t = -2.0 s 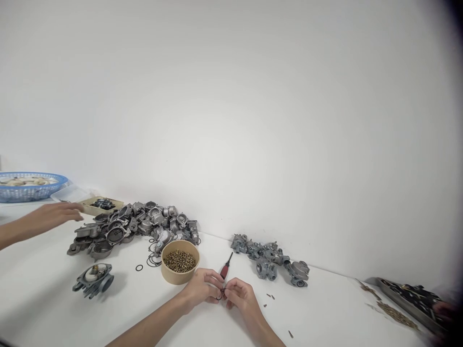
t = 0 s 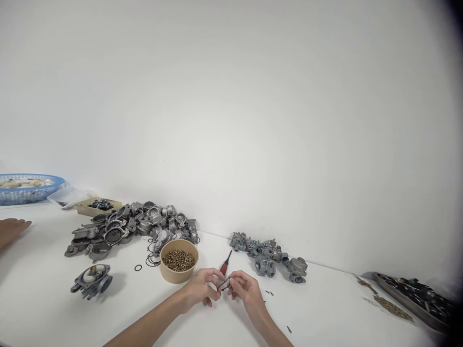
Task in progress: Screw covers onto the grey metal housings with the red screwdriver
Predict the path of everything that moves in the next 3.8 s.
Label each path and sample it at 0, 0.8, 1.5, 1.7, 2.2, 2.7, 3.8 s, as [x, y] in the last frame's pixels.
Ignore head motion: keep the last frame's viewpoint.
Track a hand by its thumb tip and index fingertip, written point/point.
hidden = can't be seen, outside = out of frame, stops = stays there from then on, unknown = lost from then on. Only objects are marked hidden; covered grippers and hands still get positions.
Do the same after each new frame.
left hand: [219, 297]/[225, 281] [224, 274]/[222, 281] [224, 278]/[223, 281] [225, 279]/[223, 275] [222, 282]/[222, 273] [220, 276]/[219, 270] [220, 279]/[223, 276]

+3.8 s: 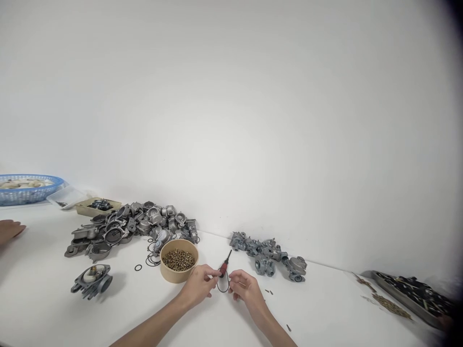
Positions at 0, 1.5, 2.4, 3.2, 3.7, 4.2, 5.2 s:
large black ring gasket: [224, 281] [211, 302] [211, 302] [211, 302] [210, 300] [216, 291] [207, 296]
left hand: [220, 278]/[223, 276] [152, 260]/[154, 260] [149, 243]/[155, 240] [154, 235]/[157, 241] unknown
right hand: [229, 280]/[231, 279] [218, 329]/[215, 310] [218, 317]/[213, 293] [221, 304]/[214, 292] [218, 313]/[215, 314] [224, 286]/[223, 293] [216, 297]/[217, 303]

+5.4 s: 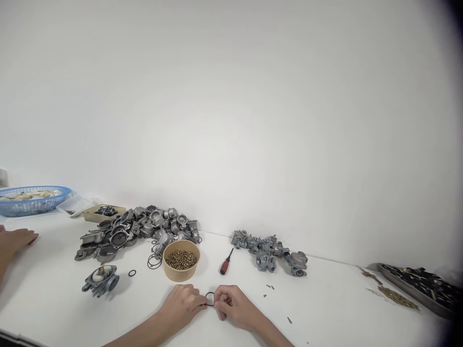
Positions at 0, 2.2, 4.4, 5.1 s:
large black ring gasket: [210, 299] [64, 252] stops
left hand: [205, 305]/[206, 305] [47, 256]/[51, 254] unknown
right hand: [218, 306]/[215, 308] [213, 299]/[217, 304] [216, 297]/[230, 306] [215, 299]/[230, 308]

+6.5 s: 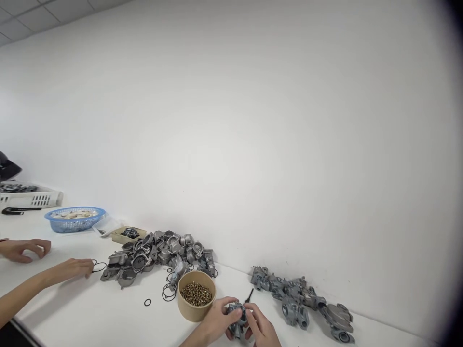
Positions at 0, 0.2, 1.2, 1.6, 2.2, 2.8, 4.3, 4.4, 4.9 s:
left hand: [240, 308]/[239, 300] [237, 307]/[239, 303] [238, 326]/[238, 303] outside/[244, 314] outside/[243, 310] outside/[238, 295] outside/[239, 303] stops
right hand: [245, 306]/[240, 309] [243, 311]/[238, 308] [244, 313]/[240, 310] [237, 332]/[238, 303] stops

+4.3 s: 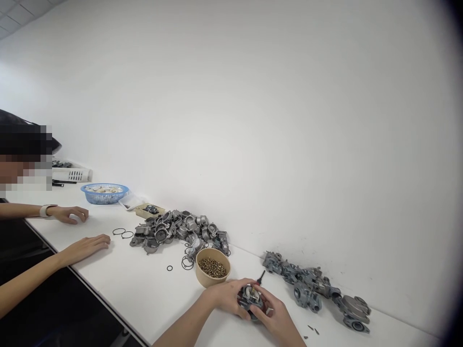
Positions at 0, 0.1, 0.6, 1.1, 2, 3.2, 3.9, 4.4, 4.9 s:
small black O-ring: [169, 268] [169, 268] [169, 268] [169, 268] [160, 266] [120, 232] hidden hidden hidden
left hand: [247, 328]/[255, 281] [247, 328]/[255, 281] [247, 328]/[256, 280] [245, 333]/[247, 274] [158, 261]/[159, 262] [119, 230]/[119, 232] [186, 243]/[186, 240] [184, 247]/[184, 242] [185, 246]/[183, 245]

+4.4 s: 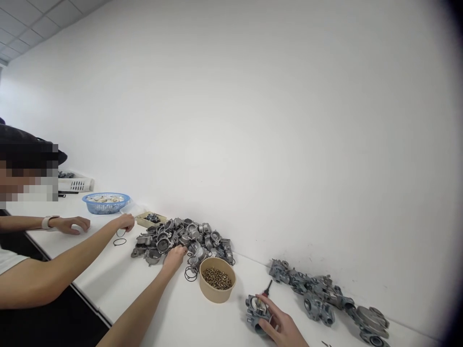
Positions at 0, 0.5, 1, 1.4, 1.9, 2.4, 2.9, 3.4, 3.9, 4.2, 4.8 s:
grey metal cover: [163, 245] [163, 245] [163, 245] [163, 245] [163, 245] [164, 243] [174, 237] [275, 289] [288, 292] [262, 300] [259, 305]
left hand: [187, 256]/[186, 251] [188, 255]/[186, 254] [219, 255]/[220, 256] [199, 255]/[202, 252] [199, 260]/[198, 252] [168, 248]/[162, 238] [183, 239]/[173, 232] [276, 303]/[268, 277] [263, 322]/[262, 304] [267, 333]/[257, 298] [265, 334]/[258, 286]
right hand: [259, 312]/[256, 295] [259, 313]/[256, 296] [256, 314]/[254, 295] [259, 325]/[256, 296] [260, 322]/[257, 299] [258, 321]/[259, 305] [260, 322]/[259, 303] [280, 295]/[274, 279] [287, 296]/[290, 282] [267, 303]/[260, 287] [265, 308]/[258, 293]

